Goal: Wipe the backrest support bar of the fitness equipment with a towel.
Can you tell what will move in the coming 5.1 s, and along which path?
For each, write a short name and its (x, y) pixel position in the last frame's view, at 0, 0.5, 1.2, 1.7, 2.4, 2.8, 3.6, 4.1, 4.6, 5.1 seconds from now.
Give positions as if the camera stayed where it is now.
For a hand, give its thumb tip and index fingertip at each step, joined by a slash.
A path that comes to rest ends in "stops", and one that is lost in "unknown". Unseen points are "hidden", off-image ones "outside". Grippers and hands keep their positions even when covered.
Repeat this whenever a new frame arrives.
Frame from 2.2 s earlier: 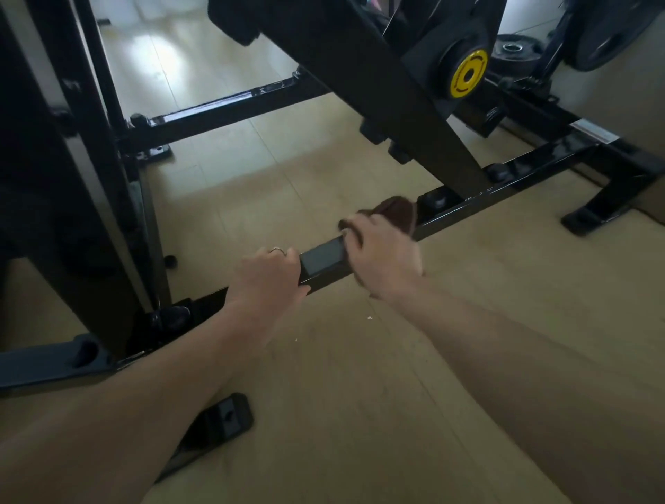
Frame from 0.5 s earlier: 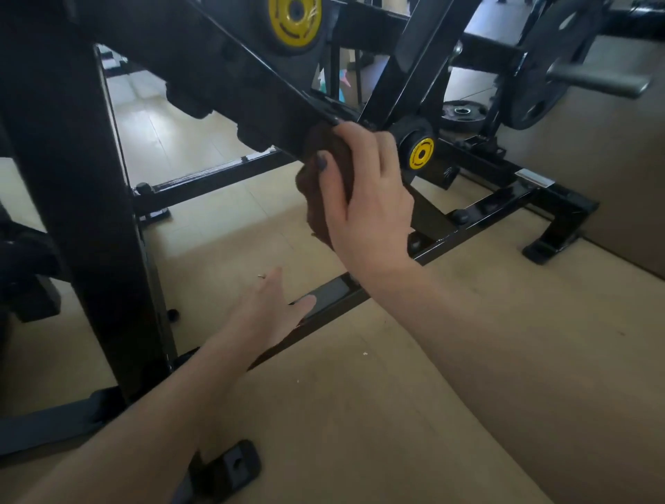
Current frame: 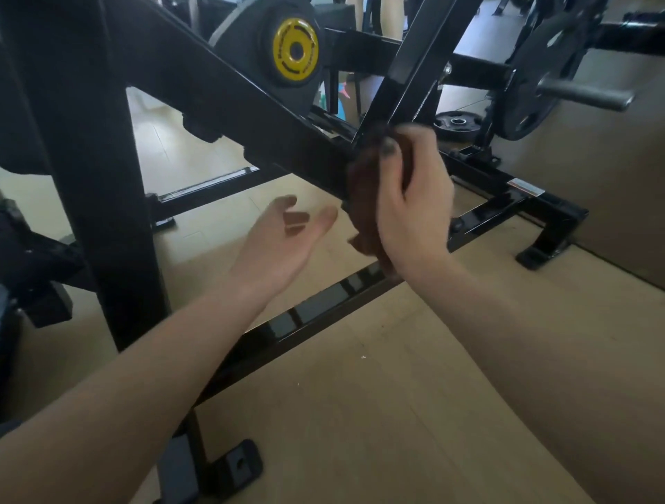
brown towel: (372, 195) (449, 274) outside hidden hidden hidden hidden hidden hidden hidden
left hand: (332, 200)/(301, 188) (386, 217)/(348, 239) outside unknown
right hand: (390, 147)/(387, 140) (409, 217)/(408, 223) outside/(661, 172) unknown

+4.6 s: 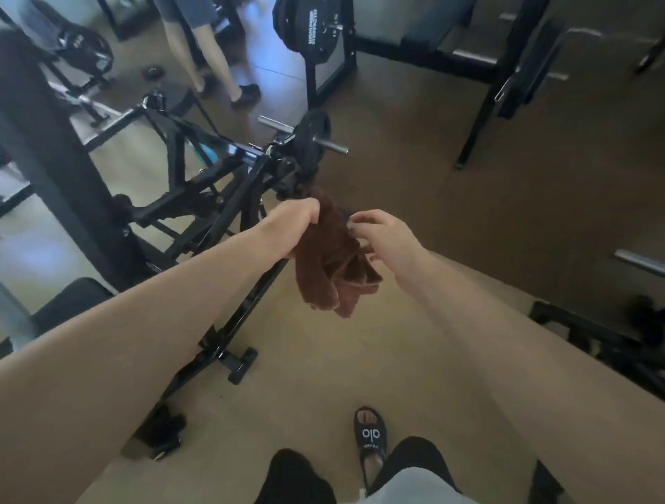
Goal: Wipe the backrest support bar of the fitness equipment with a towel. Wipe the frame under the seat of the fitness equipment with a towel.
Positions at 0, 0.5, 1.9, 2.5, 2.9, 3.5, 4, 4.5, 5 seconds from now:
brown towel: (332, 258) (474, 250) outside outside outside outside outside outside outside
left hand: (317, 219)/(323, 226) (482, 216)/(483, 224) outside outside outside outside outside outside outside
right hand: (349, 230)/(343, 223) (488, 241)/(494, 243) outside outside outside outside outside outside outside

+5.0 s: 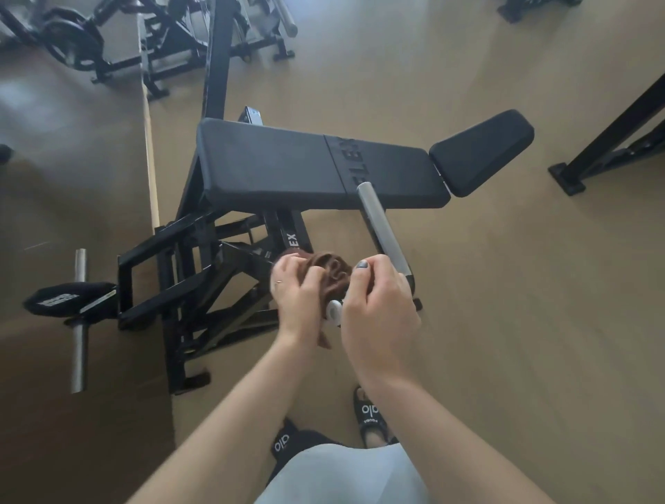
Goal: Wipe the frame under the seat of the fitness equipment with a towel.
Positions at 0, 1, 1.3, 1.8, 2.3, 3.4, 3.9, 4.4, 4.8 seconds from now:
brown towel: (325, 279) (277, 252) (259, 248) (250, 246) (234, 243) (192, 285) (205, 289) (203, 297) (191, 315)
left hand: (317, 268)/(320, 263) (288, 251)/(295, 247) (252, 242)/(254, 241) (256, 244)/(261, 246) (233, 236)/(239, 235) (202, 266)/(205, 260) (197, 288)/(201, 286) (196, 296)/(197, 290) (189, 319)/(191, 311)
right hand: (366, 265)/(355, 276) (281, 245)/(285, 241) (251, 245)/(269, 254) (262, 235)/(279, 254) (229, 249)/(261, 257) (194, 259)/(215, 267) unknown

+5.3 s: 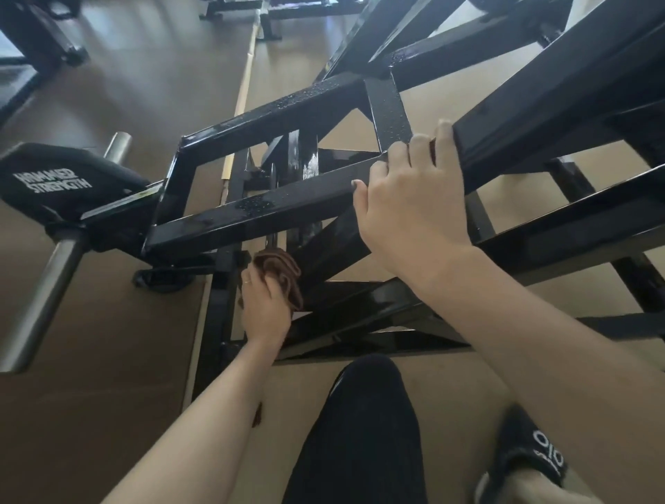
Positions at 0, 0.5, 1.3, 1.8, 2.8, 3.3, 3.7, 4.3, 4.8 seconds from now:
brown towel: (275, 275) (277, 259) (269, 273) (259, 282) (305, 236) (270, 269) (311, 246) (334, 215) (318, 246)
left hand: (267, 272)/(260, 258) (262, 253)/(265, 258) (257, 271)/(245, 271) (245, 283)/(232, 284) (307, 243)/(307, 247) (266, 274)/(259, 273) (309, 254)/(308, 262) (360, 233)/(347, 239) (317, 250)/(320, 256)
right hand: (366, 182)/(404, 187) (344, 208)/(372, 193) (345, 196)/(375, 203) (356, 200)/(373, 203) (357, 195)/(366, 203) (358, 202)/(367, 205) (355, 202)/(370, 205) (333, 218)/(364, 201) (366, 256)/(356, 218)

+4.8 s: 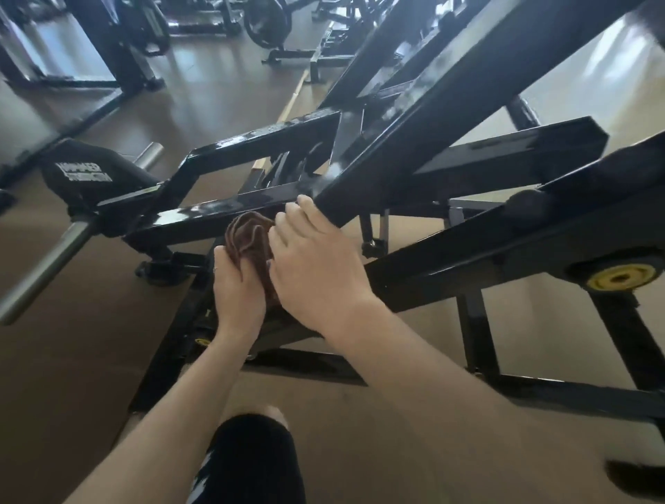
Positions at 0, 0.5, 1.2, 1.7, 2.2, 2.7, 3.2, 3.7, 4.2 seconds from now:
brown towel: (250, 244) (438, 212) (351, 294) (388, 290) (510, 240) (478, 237) (581, 193) (580, 216) outside
left hand: (248, 247)/(251, 254) (414, 220)/(427, 229) (344, 295)/(347, 289) (380, 287)/(376, 261) (481, 231)/(480, 217) (472, 222)/(466, 227) (604, 165)/(577, 182) (580, 219)/(551, 210) outside
right hand: (271, 252)/(278, 221) (570, 106)/(557, 82) (459, 296)/(432, 287) (475, 280)/(420, 262) (440, 287)/(443, 268) outside outside outside outside

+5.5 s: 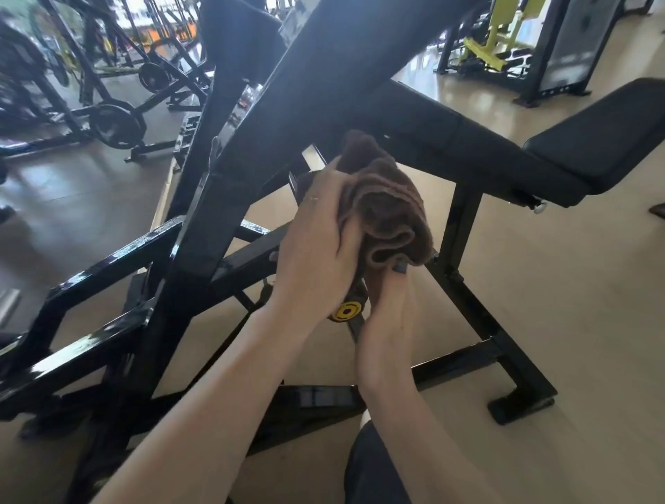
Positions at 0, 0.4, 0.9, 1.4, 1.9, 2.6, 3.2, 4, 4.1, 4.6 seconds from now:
brown towel: (379, 206) (382, 202) (404, 180) (292, 297) (227, 367) (176, 414) (176, 418) (162, 448) (152, 449) (102, 455)
left hand: (365, 202)/(368, 198) (363, 189)/(373, 184) (380, 147)/(379, 162) (266, 299)/(270, 286) (208, 356)/(217, 346) (170, 406)/(173, 401) (167, 412)/(173, 415) (145, 446)/(144, 438) (137, 445)/(136, 434) (81, 469)/(86, 464)
right hand: (392, 257)/(363, 234) (382, 260)/(366, 237) (356, 289)/(373, 223) (307, 322)/(341, 280) (261, 408)/(284, 343) (215, 427)/(221, 386) (196, 487)/(184, 434) (179, 467)/(163, 421) (169, 467)/(151, 419) (163, 456)/(161, 422)

